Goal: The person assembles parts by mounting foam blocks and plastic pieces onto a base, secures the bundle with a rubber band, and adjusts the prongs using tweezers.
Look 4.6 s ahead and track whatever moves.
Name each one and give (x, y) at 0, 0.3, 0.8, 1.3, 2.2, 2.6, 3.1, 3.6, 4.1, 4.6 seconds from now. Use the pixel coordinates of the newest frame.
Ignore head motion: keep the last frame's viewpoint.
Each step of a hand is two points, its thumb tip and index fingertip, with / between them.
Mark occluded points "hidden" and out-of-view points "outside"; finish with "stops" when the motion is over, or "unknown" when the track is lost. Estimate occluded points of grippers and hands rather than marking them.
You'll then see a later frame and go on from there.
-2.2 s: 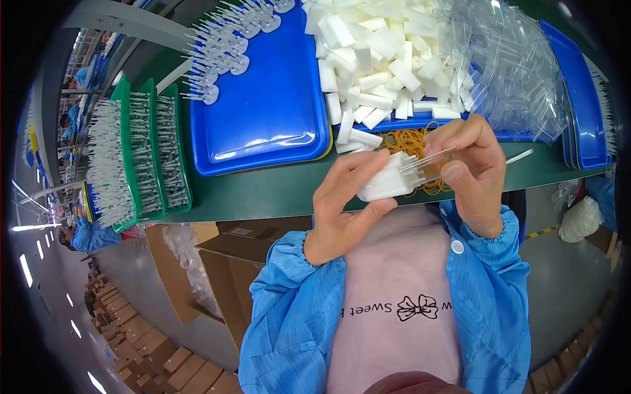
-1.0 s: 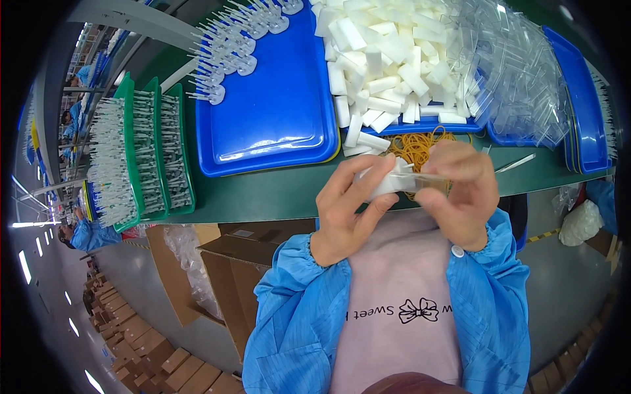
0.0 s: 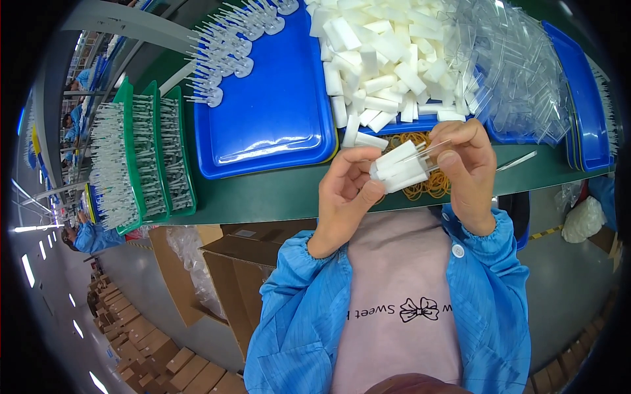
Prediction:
pronged base with white foam blocks: (398, 167) (399, 168) (410, 172) (387, 158) (397, 161) (402, 165) (397, 165) (405, 181) (394, 161) (397, 173)
clear plastic piece: (426, 158) (433, 166) (420, 182) hidden hidden hidden hidden hidden hidden hidden
clear plastic piece: hidden hidden hidden hidden (450, 141) (444, 143) (439, 153) (451, 170) (433, 158) (426, 183)
left hand: (385, 185)/(375, 151) (381, 190)/(374, 153) (395, 194)/(386, 155) (373, 183)/(361, 144) (391, 194)/(366, 141) (396, 198)/(384, 156) (389, 194)/(386, 155) (394, 213)/(393, 177) (385, 193)/(367, 153) (383, 202)/(369, 158)
right hand: (436, 155)/(445, 142) (446, 162)/(453, 150) (429, 183)/(441, 175) (462, 129)/(461, 116) (477, 120)/(475, 102) (465, 122)/(463, 99) (464, 151)/(462, 128) (463, 175)/(473, 148) (457, 164)/(452, 141) (450, 182)/(455, 168)

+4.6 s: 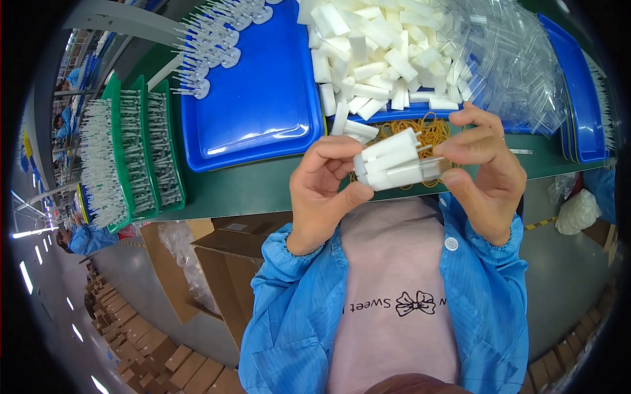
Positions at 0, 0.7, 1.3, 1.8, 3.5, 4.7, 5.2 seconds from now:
pronged base with white foam blocks: (388, 162) (385, 149) (387, 150) (391, 151) (392, 157) (407, 172) (391, 155)
clear plastic piece: hidden hidden hidden (447, 124) (429, 157) (415, 181) hidden
left hand: (374, 191)/(359, 146) (366, 173)/(352, 141) (370, 176)/(357, 140) (386, 190)/(362, 141) (383, 191)/(384, 166) (385, 201)/(380, 156) (372, 179)/(366, 141)
right hand: (444, 170)/(449, 156) (452, 113)/(451, 85) (470, 50)/(474, 31) (470, 120)/(469, 100) (452, 151)/(454, 132) (435, 176)/(440, 159) (438, 155)/(436, 135)

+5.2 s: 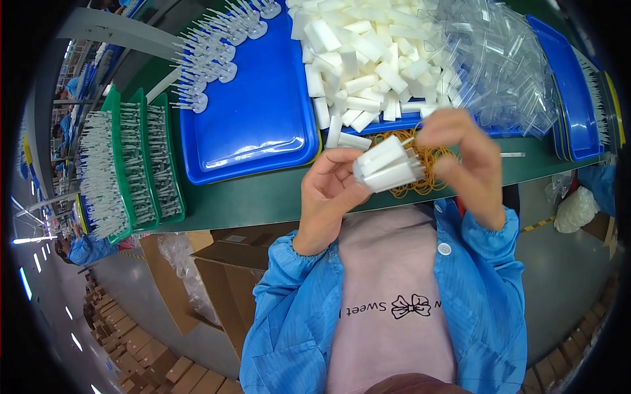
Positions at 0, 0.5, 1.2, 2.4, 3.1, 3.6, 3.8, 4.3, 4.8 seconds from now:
pronged base with white foam blocks: (385, 165) (373, 157) (385, 165) (389, 151) (394, 170) (386, 154) (377, 153) (371, 154) (377, 159)
clear plastic piece: hidden hidden (434, 127) (419, 138) (407, 170) hidden hidden hidden hidden
clear plastic piece: hidden hidden hidden hidden hidden hidden (456, 63) (426, 118) (420, 133)
left hand: (367, 189)/(360, 152) (351, 177)/(347, 146) (379, 198)/(358, 147) (380, 182)/(361, 141) (383, 199)/(369, 159) (368, 181)/(355, 144) (358, 178)/(344, 143) (365, 183)/(329, 129) (377, 188)/(351, 137)
right hand: (430, 164)/(427, 144) (455, 74)/(460, 64) (456, 128)/(454, 93) (436, 138)/(436, 120) (421, 181)/(427, 167) (450, 60)/(455, 43) (456, 72)/(469, 68) (442, 121)/(440, 96) (433, 133)/(432, 108)

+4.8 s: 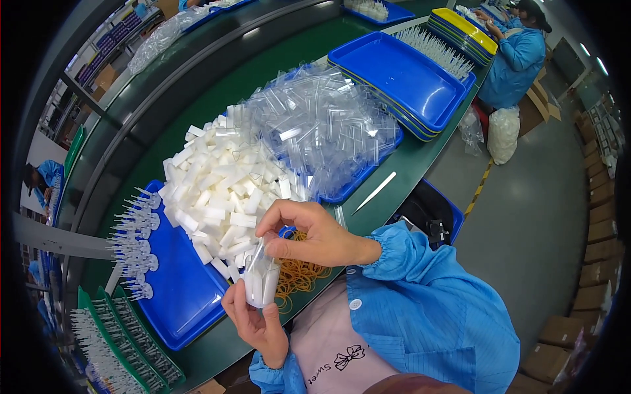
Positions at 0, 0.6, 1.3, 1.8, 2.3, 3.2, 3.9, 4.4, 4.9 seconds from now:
pronged base with white foam blocks: (260, 285) (272, 289) (292, 299) (286, 301) (280, 315) (205, 336) (286, 292) (232, 314) (265, 309)
clear plastic piece: (261, 259) (270, 273) hidden hidden hidden hidden hidden hidden hidden
yellow rubber band: hidden hidden hidden hidden hidden hidden (248, 290) (253, 304) (258, 317)
left hand: (270, 303)/(238, 280) (281, 308)/(254, 288) (276, 296)/(286, 268) (270, 300)/(277, 268) (270, 303)/(280, 275) (200, 329)/(190, 301) (295, 290)/(273, 280) (241, 323)/(239, 287) (280, 341)/(238, 271)
right hand: (268, 253)/(261, 235) (272, 271)/(260, 252) (300, 320)/(252, 285) (292, 312)/(245, 285) (292, 326)/(255, 318) (267, 293)/(268, 291) (249, 278)/(252, 279) (302, 296)/(293, 290) (295, 302)/(257, 278)

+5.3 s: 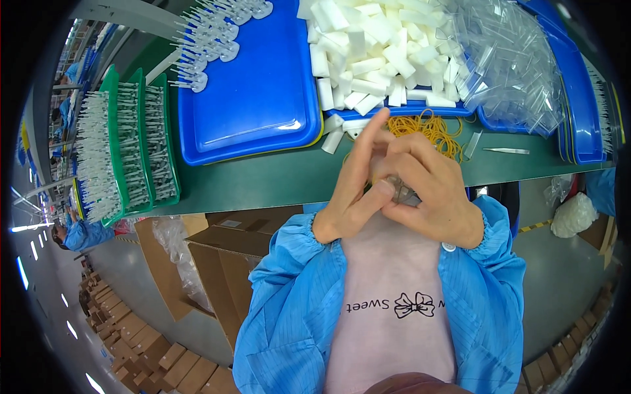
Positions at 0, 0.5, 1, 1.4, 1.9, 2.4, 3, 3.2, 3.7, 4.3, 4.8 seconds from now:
pronged base with white foam blocks: (394, 185) (395, 165) (394, 171) (414, 177) (411, 201) (396, 183) (406, 199) (405, 196) (403, 193) (402, 187) (408, 191)
yellow rubber band: (364, 170) (377, 160) (376, 164) (416, 175) (410, 202) (395, 184) (405, 196) (404, 193) (403, 197) (402, 179) (408, 179)
left hand: (389, 188)/(381, 115) (386, 179)/(366, 115) (383, 180)/(371, 122) (399, 221)/(368, 126) (407, 216)/(410, 160) (399, 209)/(391, 144) (402, 217)/(409, 169) (404, 216)/(406, 166) (402, 217)/(400, 157) (406, 219)/(399, 153) (407, 219)/(408, 155)
right hand: (388, 195)/(387, 172) (389, 183)/(386, 144) (388, 189)/(386, 148) (424, 200)/(410, 133) (444, 194)/(376, 169) (418, 226)/(365, 189) (440, 191)/(377, 171) (440, 183)/(375, 167) (422, 229)/(368, 199) (443, 179)/(373, 165) (445, 161)/(375, 167)

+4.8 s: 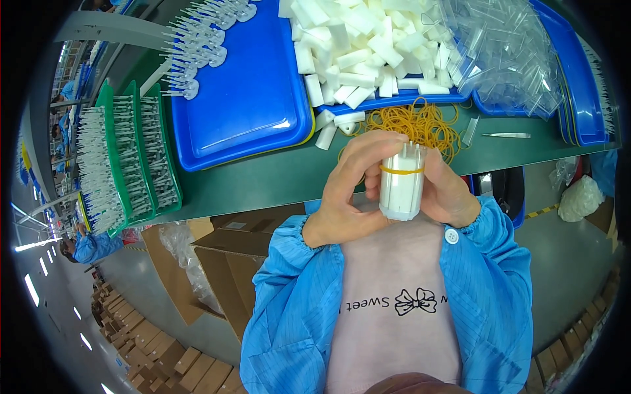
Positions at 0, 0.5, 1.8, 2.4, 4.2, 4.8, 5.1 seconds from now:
pronged base with white foam blocks: (402, 182) (402, 191) (396, 180) (392, 176) (390, 169) (387, 178) (383, 174)
yellow rubber band: (402, 170) (402, 184) (393, 194) (391, 176) (398, 187) (377, 187) (372, 182)
metal tweezers: (507, 135) (507, 135) (507, 135) (507, 135) (482, 136) (453, 140) (444, 166)
left hand: (404, 211)/(400, 146) (409, 214)/(401, 157) (406, 219)/(391, 141) (402, 214)/(388, 135) (389, 183)/(406, 144) (408, 207)/(399, 143) (405, 200)/(396, 141)
right hand: (438, 149)/(368, 160) (436, 186)/(368, 184) (415, 203)/(361, 188) (422, 171)/(362, 174) (474, 142)/(457, 135) (421, 159)/(414, 154) (413, 170)/(410, 160)

